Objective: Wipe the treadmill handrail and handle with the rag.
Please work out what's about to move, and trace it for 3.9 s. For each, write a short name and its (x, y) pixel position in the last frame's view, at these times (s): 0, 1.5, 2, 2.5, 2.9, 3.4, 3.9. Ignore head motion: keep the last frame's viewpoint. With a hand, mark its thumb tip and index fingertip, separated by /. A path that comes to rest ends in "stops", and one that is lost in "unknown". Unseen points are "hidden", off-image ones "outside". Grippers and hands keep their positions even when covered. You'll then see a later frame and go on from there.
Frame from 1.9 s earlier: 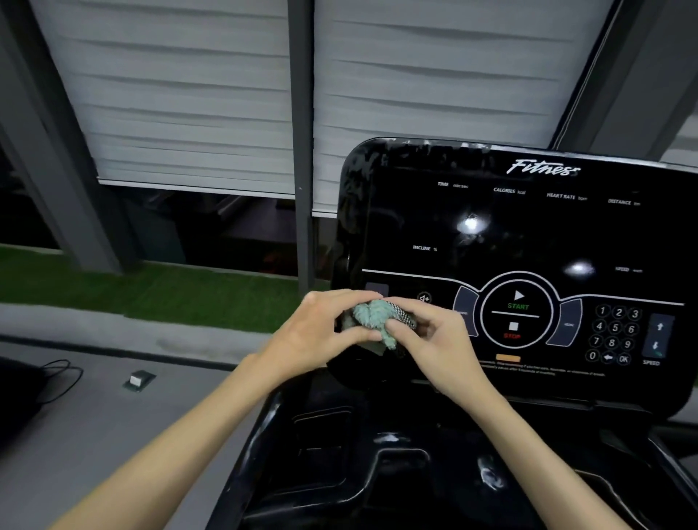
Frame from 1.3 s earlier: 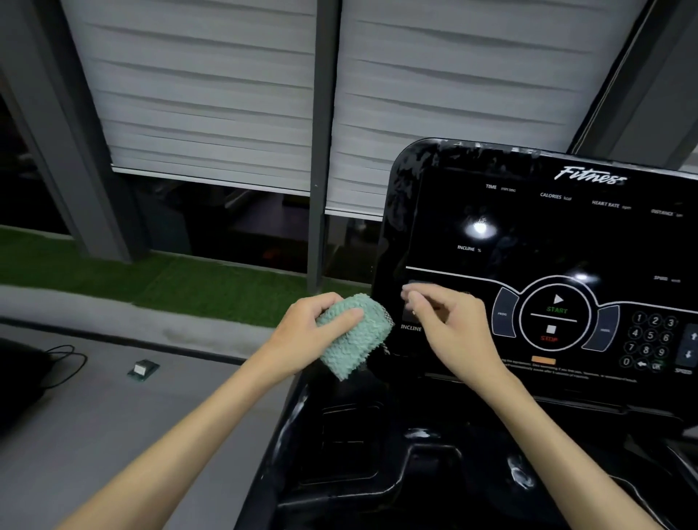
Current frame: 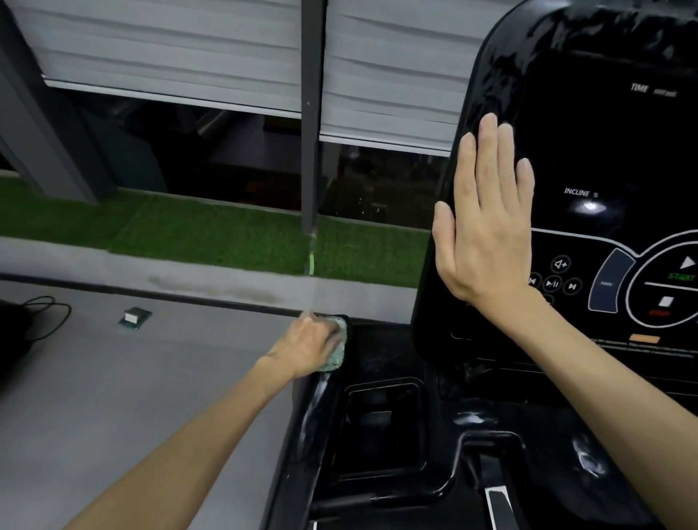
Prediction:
green cleaning rag: (330, 343) (349, 353) (337, 402) (351, 363) (338, 406) (342, 395) (338, 407)
left hand: (340, 331)/(329, 336) (355, 341)/(348, 315) (343, 399)/(335, 356) (357, 351)/(347, 323) (343, 405)/(335, 358) (351, 394)/(339, 351) (352, 406)/(337, 357)
right hand: (447, 196)/(480, 132) (450, 195)/(482, 133) (447, 198)/(480, 133) (436, 217)/(477, 150) (424, 256)/(460, 199) (421, 268)/(454, 210) (423, 269)/(453, 211)

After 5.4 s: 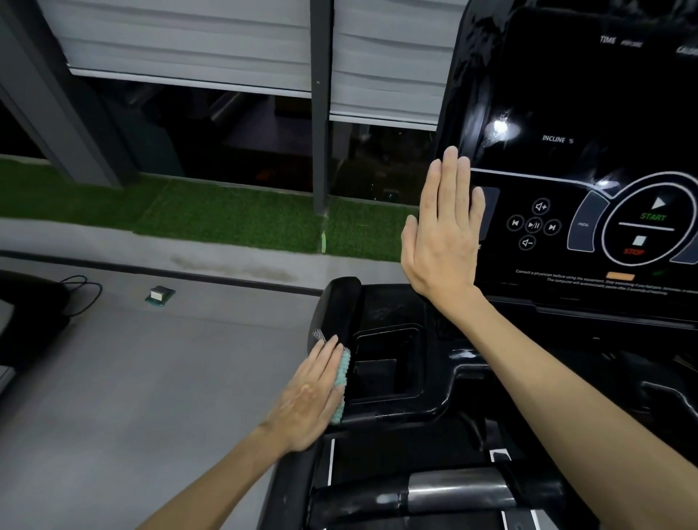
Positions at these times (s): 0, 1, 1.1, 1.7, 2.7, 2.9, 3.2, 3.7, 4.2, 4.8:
green cleaning rag: (338, 382) (380, 325) (383, 320) (385, 324) (412, 319) (419, 328) (430, 344) (417, 344) (403, 353) (404, 380)
left hand: (341, 380)/(338, 341) (386, 317)/(380, 290) (387, 311)/(384, 285) (388, 319)/(382, 300) (414, 300)/(414, 284) unknown
right hand: (419, 215)/(444, 159) (418, 215)/(444, 160) (418, 214)/(444, 160) (429, 209)/(444, 157) (428, 209)/(443, 159) (427, 211)/(444, 158) (425, 212)/(441, 161) (465, 227)/(456, 179) (416, 365)/(410, 306) (418, 380)/(388, 363)

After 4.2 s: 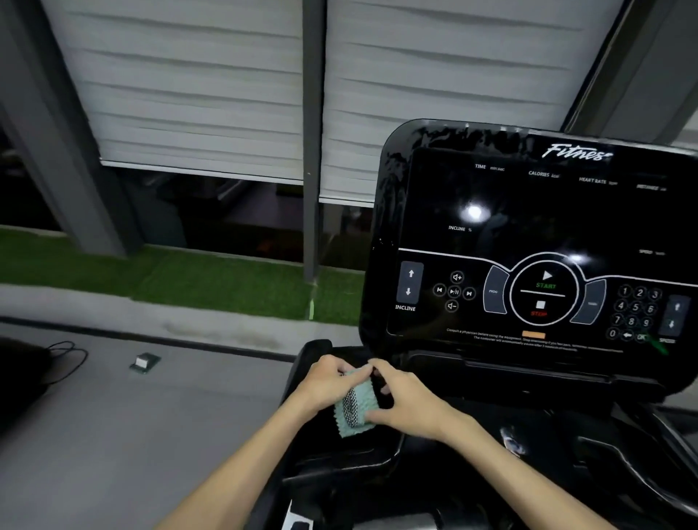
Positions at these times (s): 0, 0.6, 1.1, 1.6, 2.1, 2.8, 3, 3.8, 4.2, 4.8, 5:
green cleaning rag: (356, 405) (357, 433) (311, 460) (312, 478) (373, 460) (378, 454) (353, 447) (402, 419) (396, 414) (412, 414) (441, 417)
left hand: (373, 367)/(362, 382) (299, 420)/(288, 404) (287, 430)/(284, 401) (283, 431)/(285, 402) (282, 433)/(284, 401) (297, 423)/(289, 396) (306, 418)/(294, 389) (406, 299)/(401, 263) stops
right hand: (364, 415)/(363, 361) (370, 433)/(343, 416) (321, 471)/(302, 441) (319, 486)/(301, 480) (396, 448)/(356, 464) (403, 439)/(361, 456) (375, 435)/(343, 447) (443, 417)/(388, 407) (429, 417)/(379, 405) (450, 417)/(393, 402) (486, 419)/(423, 409)

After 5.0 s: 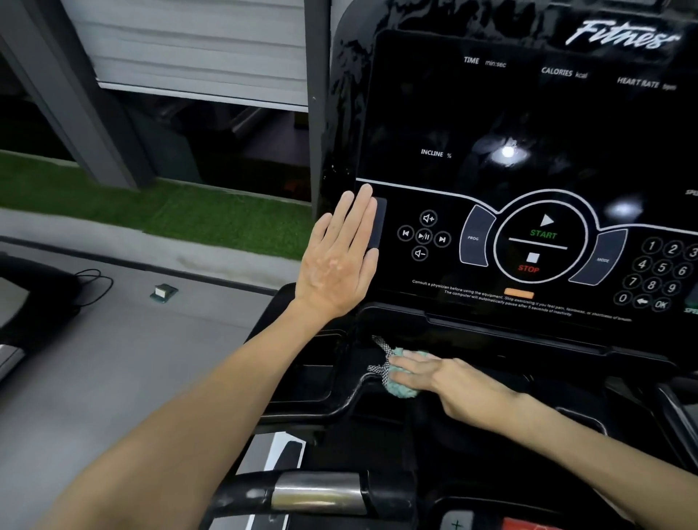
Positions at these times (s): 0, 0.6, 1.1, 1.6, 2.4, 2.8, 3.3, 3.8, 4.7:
green cleaning rag: (400, 374) (328, 402) (387, 367) (352, 361) (394, 383) (459, 404) (472, 404) (456, 398) (460, 421)
left hand: (369, 243)/(363, 197) (372, 244)/(365, 197) (371, 244)/(365, 198) (372, 244)/(366, 198) (373, 246)/(367, 199) (443, 266)/(458, 219) (459, 273)/(474, 222) stops
right hand: (451, 380)/(382, 364) (367, 410)/(315, 406) (423, 377)/(376, 353) (387, 372)/(337, 346) (404, 373)/(379, 353) (463, 414)/(442, 361) (472, 389)/(478, 390) (467, 403)/(437, 373) (500, 421)/(443, 414)

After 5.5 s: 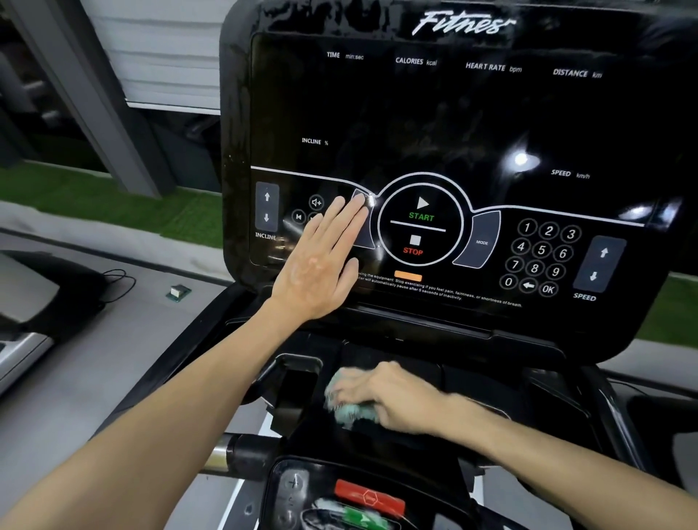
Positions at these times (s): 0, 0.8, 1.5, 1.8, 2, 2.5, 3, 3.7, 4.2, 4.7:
green cleaning rag: (350, 398) (407, 379) (357, 368) (355, 413) (400, 424) (357, 366) (380, 386) (360, 365) (378, 390) (362, 407)
right hand: (352, 396)/(339, 405) (438, 383)/(395, 379) (383, 366)/(344, 355) (378, 412)/(343, 417) (417, 417)/(394, 430) (393, 366)/(346, 347) (417, 389)/(376, 392) (389, 371)/(350, 344) (413, 393)/(371, 393) (375, 405)/(355, 416)

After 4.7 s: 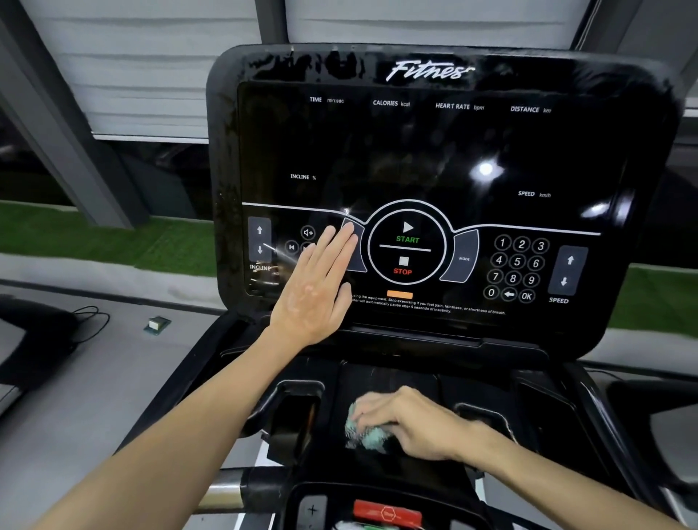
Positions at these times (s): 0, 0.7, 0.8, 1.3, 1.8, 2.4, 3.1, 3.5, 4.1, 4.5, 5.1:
green cleaning rag: (368, 425) (405, 388) (406, 391) (384, 401) (367, 406) (354, 395) (406, 430) (364, 373) (418, 441) (410, 408) (404, 395)
left hand: (342, 282)/(347, 234) (343, 281)/(348, 234) (343, 281)/(348, 233) (344, 282)/(348, 235) (343, 282)/(348, 235) (344, 282)/(348, 234) (344, 281)/(348, 235) (344, 283)/(347, 235) (343, 282)/(347, 235) (344, 282)/(347, 236) (407, 312)/(422, 267)
right hand: (379, 422)/(361, 435) (412, 361)/(383, 356) (410, 354)/(377, 362) (381, 419)/(381, 393) (405, 443)/(370, 410) (379, 403)/(353, 393) (436, 416)/(398, 430) (387, 378)/(360, 358) (440, 429)/(408, 446) (418, 411)/(397, 396) (415, 400)/(403, 400)

